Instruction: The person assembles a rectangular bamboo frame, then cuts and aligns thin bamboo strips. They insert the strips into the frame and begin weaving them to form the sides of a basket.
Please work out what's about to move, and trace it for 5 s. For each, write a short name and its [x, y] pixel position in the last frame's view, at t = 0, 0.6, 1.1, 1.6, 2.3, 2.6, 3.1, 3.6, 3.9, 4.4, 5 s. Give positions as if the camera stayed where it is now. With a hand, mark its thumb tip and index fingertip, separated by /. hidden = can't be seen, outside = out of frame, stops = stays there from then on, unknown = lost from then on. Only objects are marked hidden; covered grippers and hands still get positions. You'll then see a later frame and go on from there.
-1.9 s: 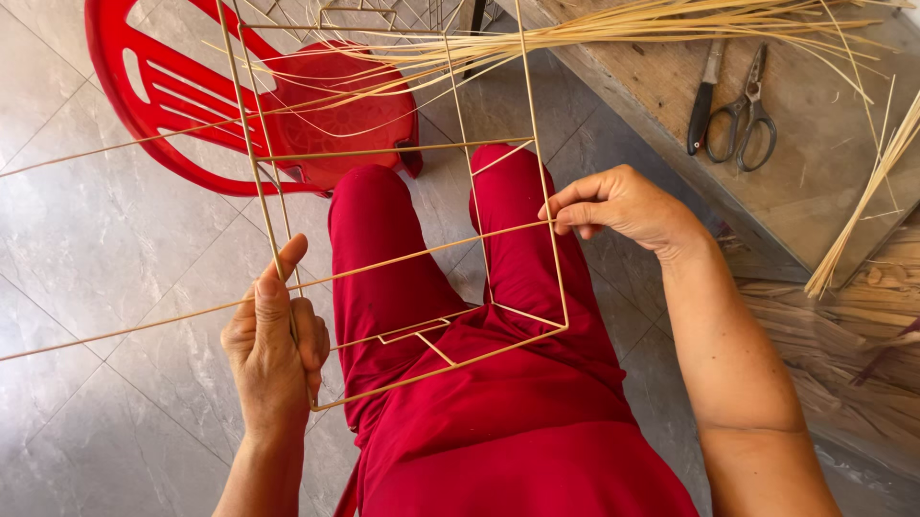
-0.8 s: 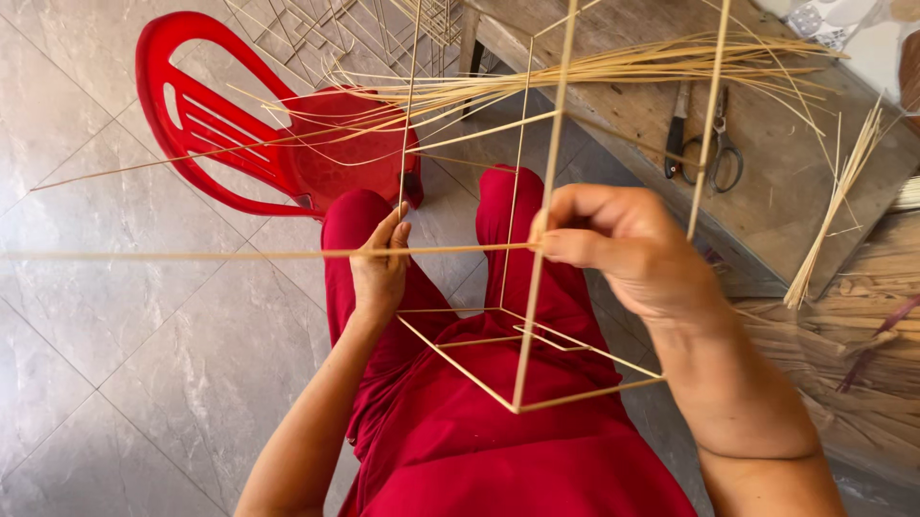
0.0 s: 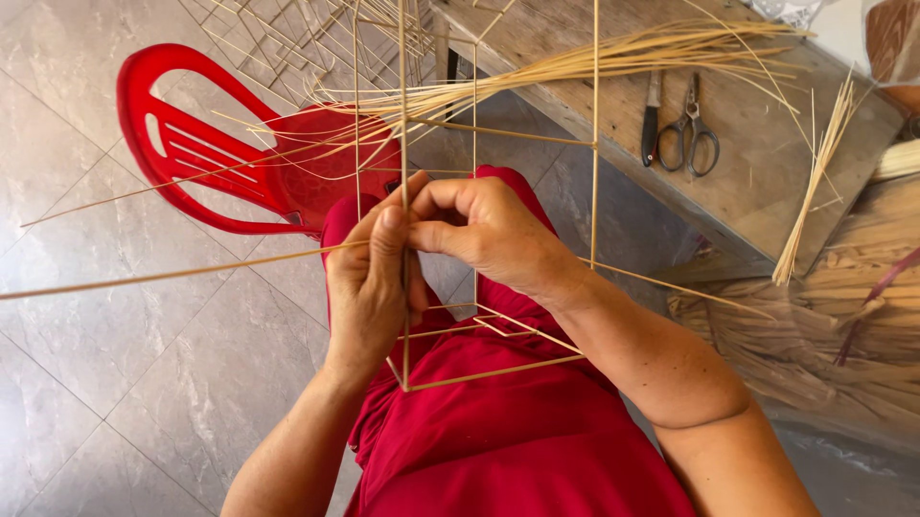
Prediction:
rectangular wire basket frame: [474, 194] [441, 207] [425, 214] [424, 215] [419, 212] [440, 193] [399, 282] [451, 260] [476, 250] [483, 241] [464, 200]
long thin bamboo strip: [244, 264] [355, 268] [356, 276] [359, 278] [376, 217] [492, 183] [536, 195] [563, 220] [560, 222] [529, 230] [478, 208]
left hand: [389, 208]/[424, 181] [327, 247]/[358, 216] [305, 259]/[331, 230] [307, 262]/[332, 233] [355, 271]/[338, 222] [363, 206]/[374, 172] [376, 220]/[395, 212] [471, 184]/[460, 198] [490, 179]/[493, 184] [495, 186]/[499, 187] [473, 259]/[474, 252]
right hand: [408, 231]/[406, 236] [583, 250]/[575, 243] [579, 250]/[575, 242] [574, 250]/[575, 249] [608, 248]/[610, 247] [653, 261]/[660, 255] [699, 283]/[702, 275] [696, 304]/[699, 299] [680, 309]/[683, 308] [656, 310]/[660, 311] [548, 225]/[559, 222]

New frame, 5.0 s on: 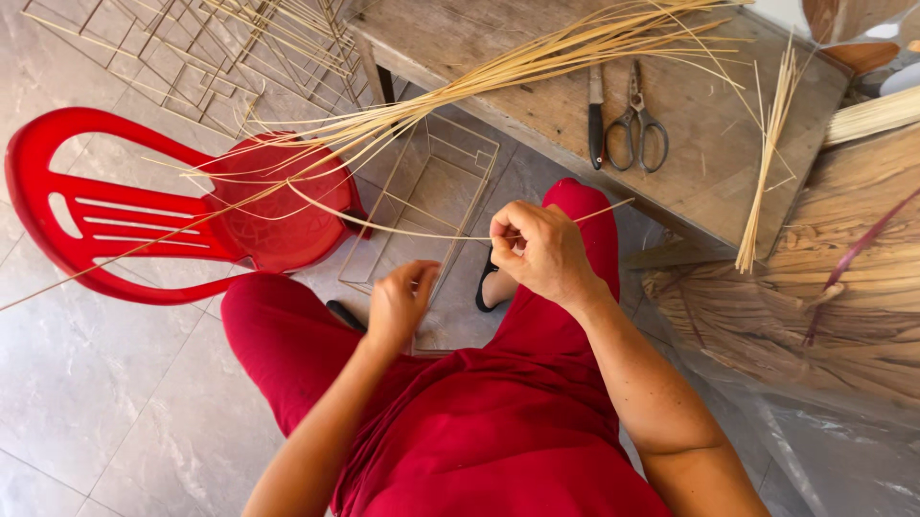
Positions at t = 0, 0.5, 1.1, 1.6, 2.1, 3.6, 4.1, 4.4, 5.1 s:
long thin bamboo strip: [417, 234] [348, 286] [461, 196] [513, 193] [580, 166] [574, 200] [576, 191] [564, 189] [535, 195]
short bamboo strip piece: hidden hidden hidden hidden hidden [667, 152] [638, 126] stops
dark-handled scissors: [635, 121] [635, 121] [635, 121] [632, 120] [630, 121] [620, 225] [648, 236] [682, 184] [673, 169]
left hand: [432, 275]/[432, 267] [455, 275]/[455, 276] [418, 247]/[424, 253] [488, 213]/[493, 219] [571, 171]/[569, 179] [585, 195]/[584, 205] [578, 185]/[580, 187] [563, 192]/[566, 189] [534, 201]/[539, 197]
right hand: [493, 239]/[502, 236] [465, 274]/[474, 269] [530, 278]/[536, 274] [596, 165]/[616, 144] [619, 160]/[637, 137] [587, 242]/[594, 236] [616, 255]/[632, 237] [657, 212]/[685, 184] [634, 117]/[639, 124]

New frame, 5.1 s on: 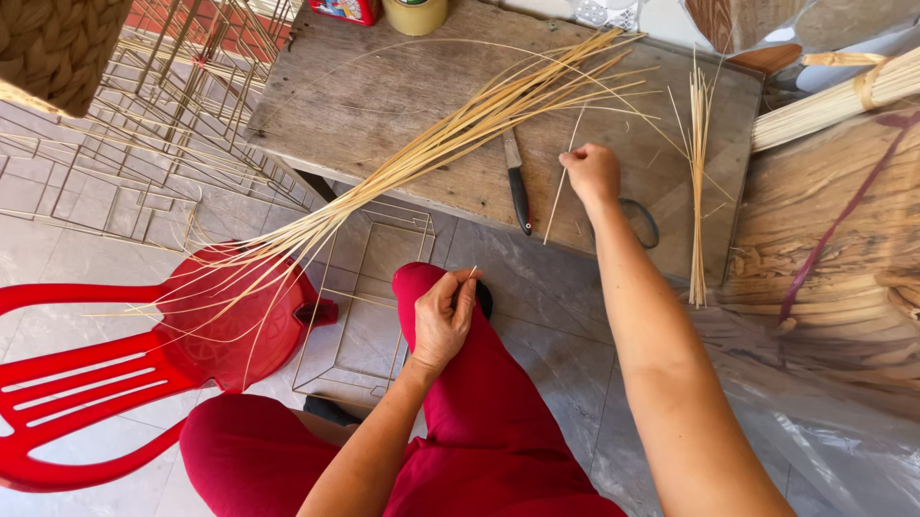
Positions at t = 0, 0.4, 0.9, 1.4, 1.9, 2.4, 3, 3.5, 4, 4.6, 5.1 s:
long thin bamboo strip: [471, 273] [478, 278] [471, 278] [397, 371] [394, 354] [380, 375] [419, 418] [385, 471] [349, 429] [258, 458] [175, 515]
long thin bamboo strip: [525, 52] [525, 52] [631, 81] [426, 173] [252, 485] [257, 463] [450, 369] [375, 499] [327, 470] [285, 430] outside
short bamboo strip piece: [565, 169] [668, 185] [667, 140] [671, 187] [676, 247] [650, 214] stops
left hand: [471, 280]/[476, 274] [479, 283]/[483, 277] [470, 287]/[473, 279] [499, 307]/[497, 276] [403, 362]/[402, 351] [399, 367]/[403, 356] [408, 373]/[414, 342] [343, 444]/[395, 381] [338, 478]/[408, 395] outside/[18, 445] unknown
right hand: [561, 152]/[568, 157] [677, 143]/[675, 139] [651, 114]/[657, 112] [542, 293]/[538, 288] [653, 176]/[642, 181] [656, 186]/[679, 172] [444, 327]/[429, 323] [380, 420]/[387, 415] [379, 453]/[389, 454] [398, 410]/[382, 413] [402, 333]/[401, 328]

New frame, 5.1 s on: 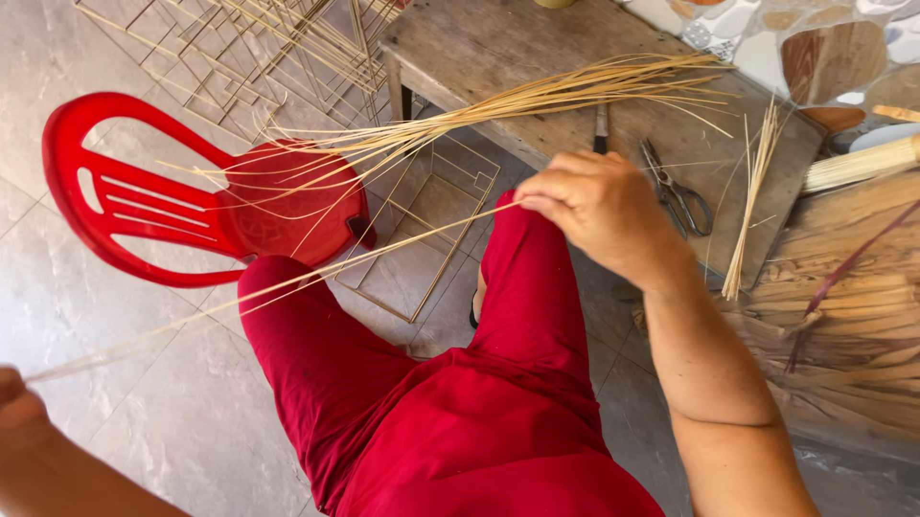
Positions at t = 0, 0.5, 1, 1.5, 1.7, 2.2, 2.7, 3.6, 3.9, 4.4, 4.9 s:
long thin bamboo strip: [287, 284] [362, 296] [350, 353] [339, 364] [328, 401] [343, 397] [368, 385] [357, 390] [362, 394] [491, 287] [391, 237]
long thin bamboo strip: [309, 280] [376, 277] [358, 349] [299, 372] [307, 366] [329, 366] [346, 365] [340, 376] [352, 369] [498, 281] [396, 223]
dark-handled scissors: [671, 191] [671, 191] [671, 191] [662, 195] [655, 193] [651, 272] [571, 325] [574, 326] [580, 292] [638, 209] [656, 177]
right hand: [525, 201]/[524, 197] [455, 237]/[460, 237] [552, 208]/[553, 208] [674, 220]/[679, 205] [658, 222]/[667, 211] [650, 280]/[640, 260] [567, 348]/[560, 317] [561, 343]/[562, 322] [550, 313]/[563, 284] [615, 220]/[624, 203] [649, 197]/[673, 172]

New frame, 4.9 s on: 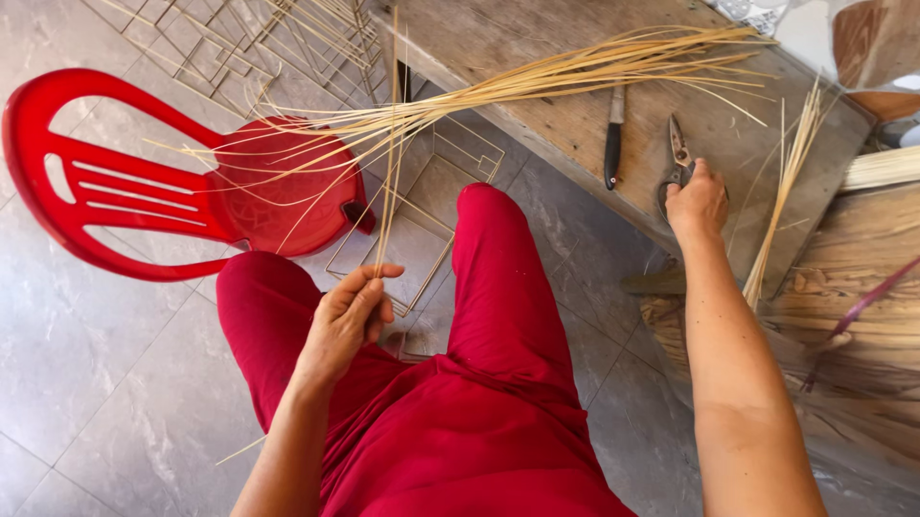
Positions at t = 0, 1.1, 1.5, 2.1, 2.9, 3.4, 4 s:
long thin bamboo strip: [385, 230] [368, 240] [329, 198] [374, 217] [493, 48] [462, 4] outside
long thin bamboo strip: [391, 215] [377, 247] [352, 192] [384, 199] [453, 37] [443, 10] outside
red plastic chair: [198, 190] [198, 190] [198, 190] [198, 190] [194, 186] [192, 197] [109, 321]
bundle of long bamboo strips: [474, 95] [474, 95] [474, 95] [474, 95] [474, 95] [481, 82] [496, 31]
left hand: [375, 281]/[397, 273] [161, 87]/[185, 54] [334, 201]/[346, 178] [341, 259]/[325, 235] [120, 245]/[114, 244] [113, 269]/[104, 270] [12, 449]/outside
right hand: [670, 187]/[699, 160] [422, 309]/[395, 311] [442, 269]/[427, 273] [461, 265]/[449, 269] [484, 128]/[476, 130] [462, 85]/[457, 84] [499, 28]/[494, 23]

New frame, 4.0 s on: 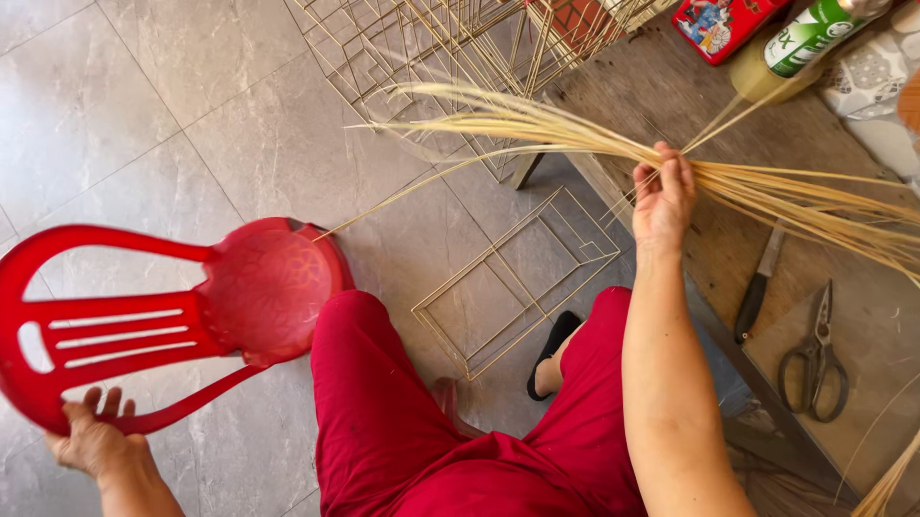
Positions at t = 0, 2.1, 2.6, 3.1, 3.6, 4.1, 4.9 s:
long thin bamboo strip: [733, 118] [752, 98] [739, 109] [737, 114] [699, 125] [689, 115] [671, 100]
long thin bamboo strip: [726, 112] [743, 66] [732, 72] [728, 77] [695, 106] [672, 103] [663, 91]
red plastic chair: [194, 313] [162, 279] stops
bundle of long bamboo strips: [668, 161] [664, 164] [655, 169] [651, 177] [655, 169] [668, 180] [670, 184]
woven rectangular basket: hidden hidden [224, 186] [332, 211] [330, 218] [360, 198] [360, 198]
right hand: [672, 159]/[668, 152] [672, 160]/[667, 157] [667, 165]/[663, 161] [664, 170]/[660, 165] [654, 163]/[651, 156] [645, 169]/[637, 164] [639, 171]/[628, 167]

